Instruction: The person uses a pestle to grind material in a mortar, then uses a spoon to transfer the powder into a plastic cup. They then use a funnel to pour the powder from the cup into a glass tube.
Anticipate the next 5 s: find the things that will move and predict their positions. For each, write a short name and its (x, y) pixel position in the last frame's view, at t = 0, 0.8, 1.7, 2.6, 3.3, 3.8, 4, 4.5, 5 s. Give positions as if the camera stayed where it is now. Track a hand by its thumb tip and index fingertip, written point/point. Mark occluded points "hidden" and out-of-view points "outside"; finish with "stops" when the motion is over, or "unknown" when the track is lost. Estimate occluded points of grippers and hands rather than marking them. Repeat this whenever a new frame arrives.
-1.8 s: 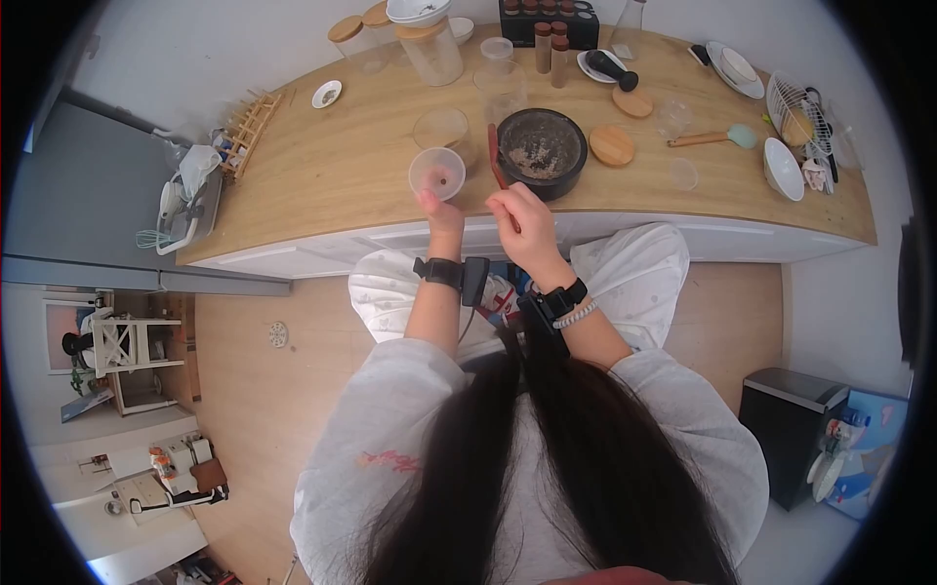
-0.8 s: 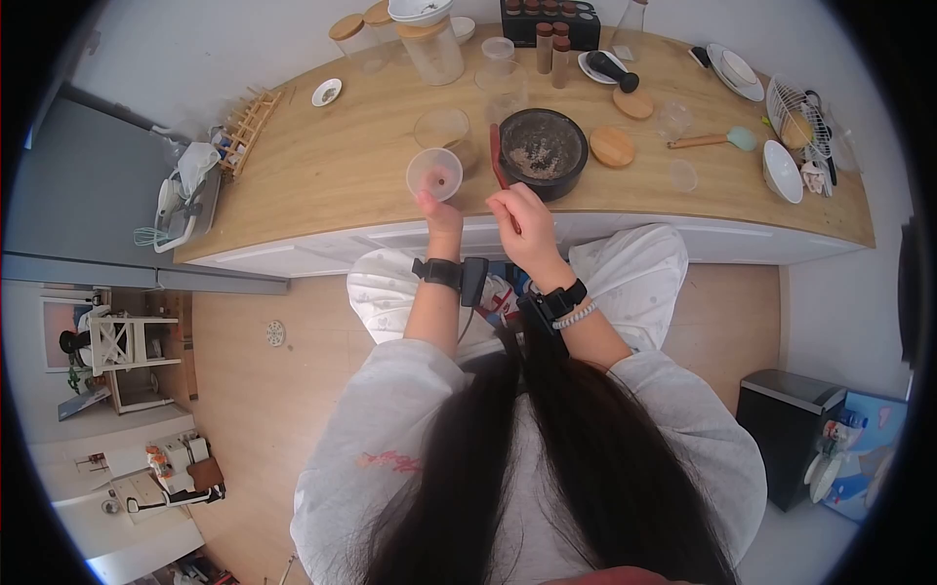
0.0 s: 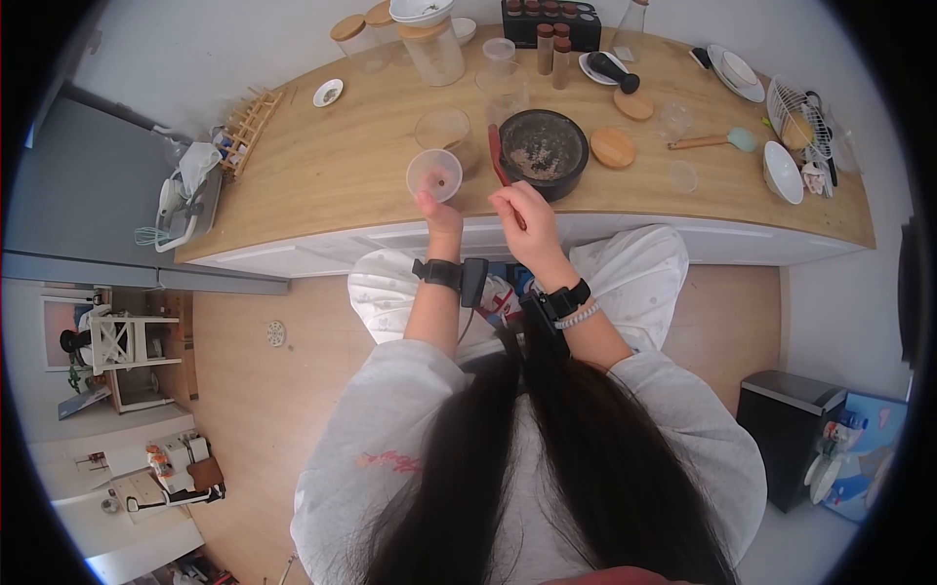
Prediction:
red silicone spatula: (498, 165) (507, 170) (526, 172) (542, 171) stops
right hand: (499, 201)/(501, 200) (504, 198)/(504, 198) (524, 194)/(522, 196) (556, 185)/(544, 189) (553, 185)/(540, 190) (558, 186)/(545, 191) stops

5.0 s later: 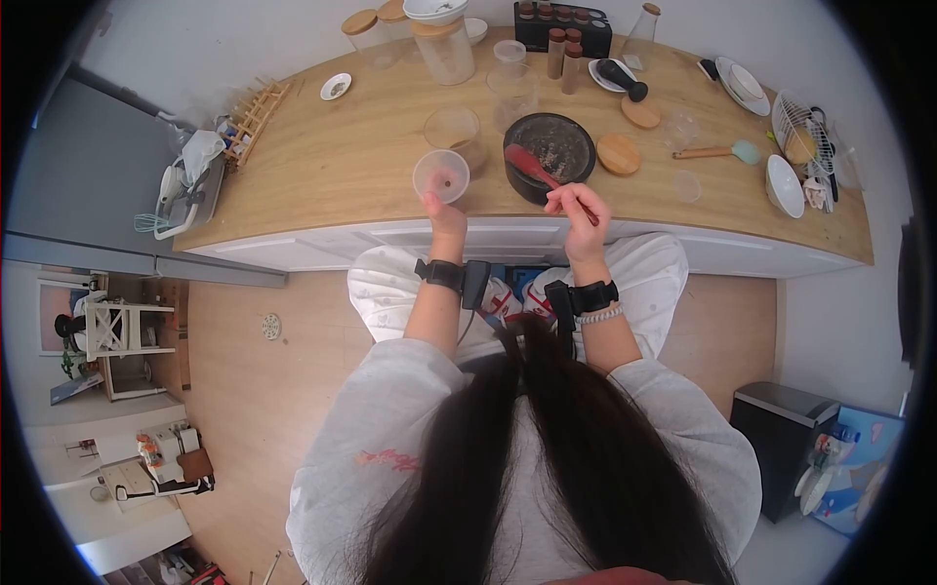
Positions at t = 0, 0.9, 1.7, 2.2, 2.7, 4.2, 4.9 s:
red silicone spatula: (549, 180) (554, 180) (564, 179) (563, 179) (562, 181) (580, 151) (555, 120)
right hand: (569, 192)/(554, 197) (574, 191)/(561, 196) (587, 190)/(574, 195) (586, 191)/(573, 196) (584, 192)/(571, 197) (583, 150)/(576, 147) (558, 101)/(549, 114)

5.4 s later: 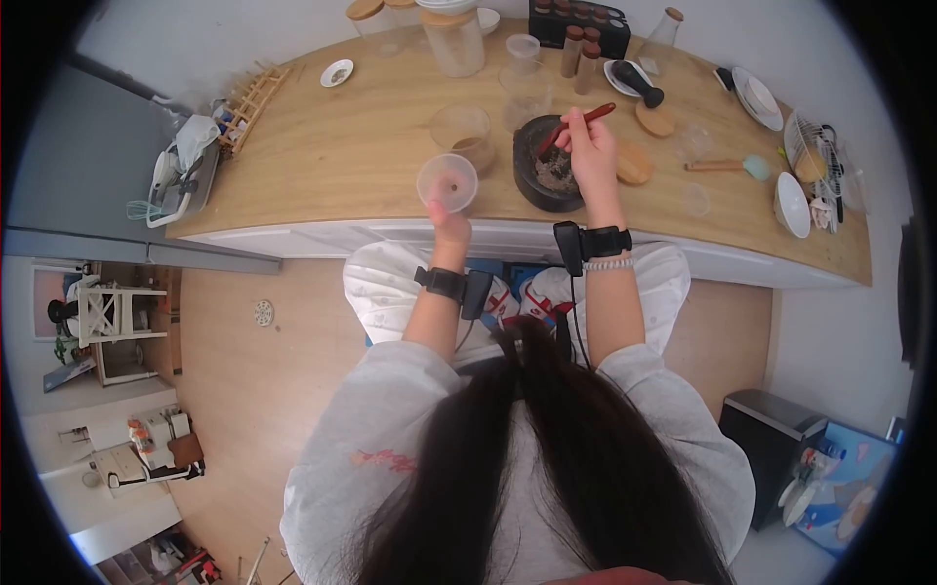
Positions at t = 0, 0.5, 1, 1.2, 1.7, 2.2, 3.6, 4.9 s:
red silicone spatula: (570, 126) (568, 138) (567, 133) (571, 131) (574, 135) (573, 136) (514, 120) (550, 124)
right hand: (574, 111)/(564, 123) (570, 114)/(563, 130) (565, 117)/(562, 132) (569, 115)/(566, 129) (571, 112)/(567, 129) (570, 117)/(569, 132) (514, 129)/(523, 134) (547, 98)/(555, 116)

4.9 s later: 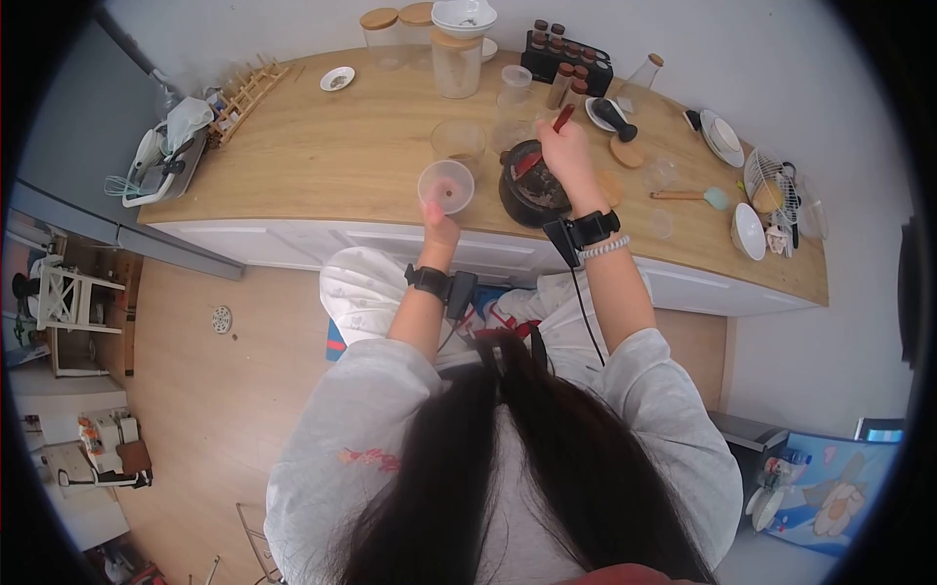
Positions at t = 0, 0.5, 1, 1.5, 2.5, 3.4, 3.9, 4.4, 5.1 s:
red silicone spatula: (542, 145) (545, 145) (548, 146) (551, 146) (561, 163) (528, 165) (506, 176) (530, 166) (563, 160)
right hand: (542, 122)/(546, 139) (547, 121)/(547, 139) (551, 122)/(550, 140) (553, 122)/(550, 140) (573, 141)/(564, 157) (545, 141)/(529, 158) (512, 169)/(502, 176) (561, 163)/(534, 162) (569, 140)/(558, 152)

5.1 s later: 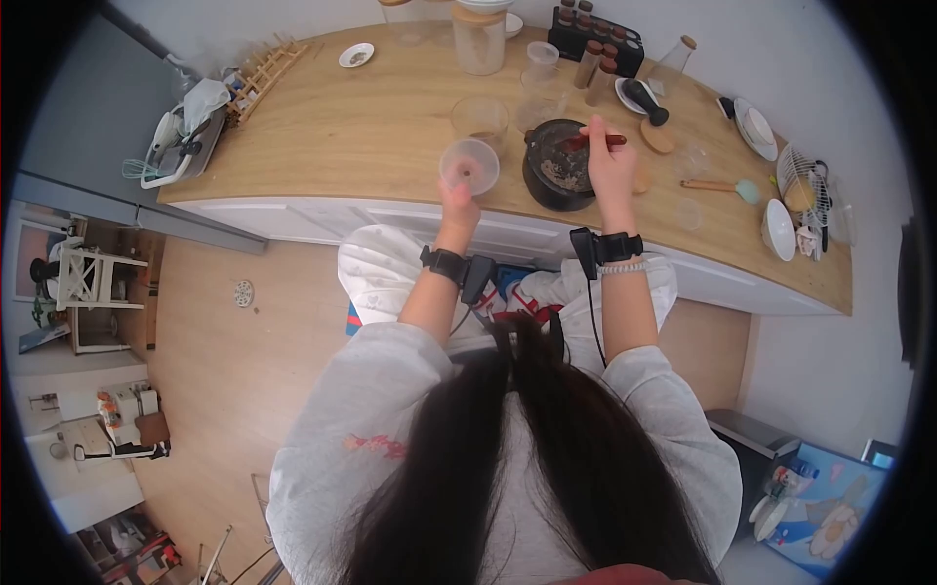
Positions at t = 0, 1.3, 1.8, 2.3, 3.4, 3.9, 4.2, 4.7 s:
red silicone spatula: (589, 142) (559, 169) (533, 177) (531, 176) (540, 176) (541, 179) (533, 181) (533, 181)
right hand: (595, 121)/(584, 133) (549, 167)/(552, 156) (523, 185)/(528, 166) (520, 186)/(525, 167) (536, 186)/(539, 168) (535, 189)/(538, 171) (528, 194)/(529, 177) (530, 195)/(531, 177)

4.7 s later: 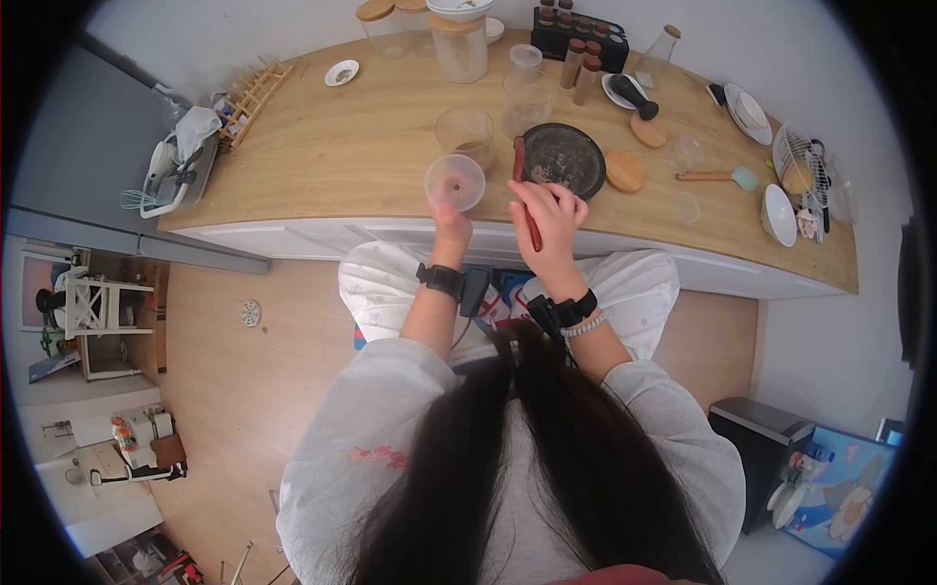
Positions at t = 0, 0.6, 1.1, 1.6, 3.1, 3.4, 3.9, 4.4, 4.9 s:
red silicone spatula: (521, 192) (523, 192) (542, 191) (570, 139) (572, 147) (571, 147) (577, 146) stops
right hand: (519, 205)/(518, 188) (520, 206)/(519, 187) (532, 201)/(537, 181) (578, 121)/(566, 135) (573, 121)/(569, 146) (573, 122)/(570, 147) (578, 122)/(573, 147) (583, 121)/(575, 145) (588, 123)/(578, 142)

